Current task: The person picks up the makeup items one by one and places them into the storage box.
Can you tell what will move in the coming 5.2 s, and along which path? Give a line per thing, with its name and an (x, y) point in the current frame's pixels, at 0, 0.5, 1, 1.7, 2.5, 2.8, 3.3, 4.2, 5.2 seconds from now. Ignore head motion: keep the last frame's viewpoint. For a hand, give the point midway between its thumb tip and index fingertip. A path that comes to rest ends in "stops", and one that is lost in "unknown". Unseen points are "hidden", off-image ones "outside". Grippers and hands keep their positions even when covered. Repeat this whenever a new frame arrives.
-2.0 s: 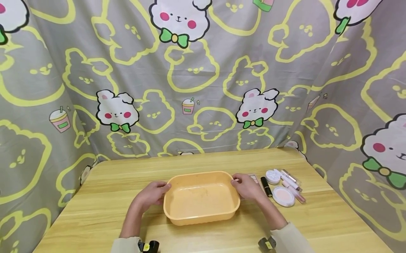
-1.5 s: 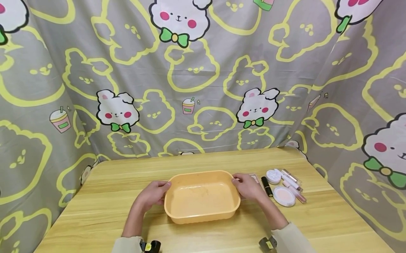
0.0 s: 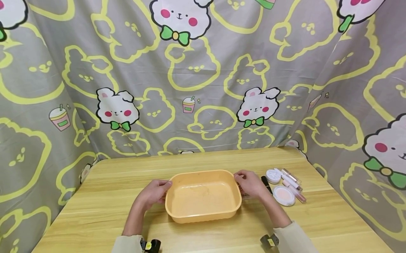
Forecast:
right hand: (235, 177) (243, 172) (244, 174) (244, 182) (244, 189) (245, 189) (249, 185) (249, 183) (253, 177)

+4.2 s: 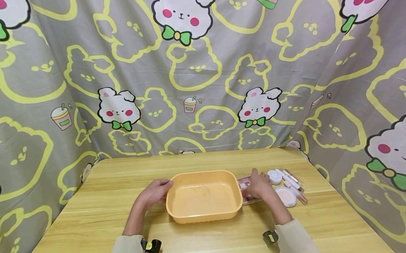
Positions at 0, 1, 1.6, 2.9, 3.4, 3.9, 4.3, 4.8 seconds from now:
eyeshadow palette: (249, 190) (250, 186) (250, 184) (251, 179) (253, 177) (252, 173) (251, 171) (247, 171)
right hand: (250, 184) (254, 178) (254, 172) (258, 164) (260, 166) (260, 162) (260, 159) (256, 160)

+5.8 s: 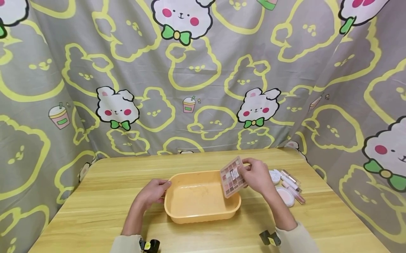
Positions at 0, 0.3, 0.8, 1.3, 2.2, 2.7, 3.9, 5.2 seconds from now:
eyeshadow palette: (233, 177) (227, 179) (216, 184) (205, 190) (196, 194) (192, 197) (189, 199) (188, 200)
right hand: (241, 165) (233, 166) (220, 171) (208, 177) (198, 183) (198, 189) (198, 199) (199, 200)

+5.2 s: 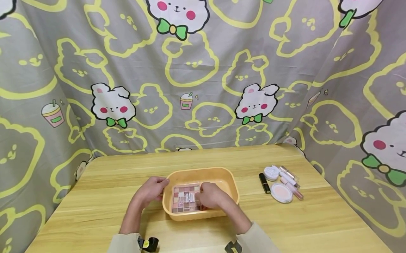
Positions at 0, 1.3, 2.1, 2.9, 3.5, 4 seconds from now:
right hand: (198, 198) (196, 195) (201, 183) (213, 173) (220, 171) (225, 170)

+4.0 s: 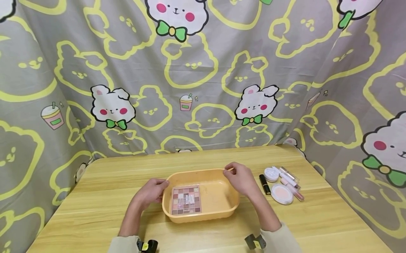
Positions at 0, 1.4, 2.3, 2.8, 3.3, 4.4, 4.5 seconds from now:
right hand: (225, 171) (234, 172) (255, 175) (267, 177) (275, 182) (277, 194) (277, 195)

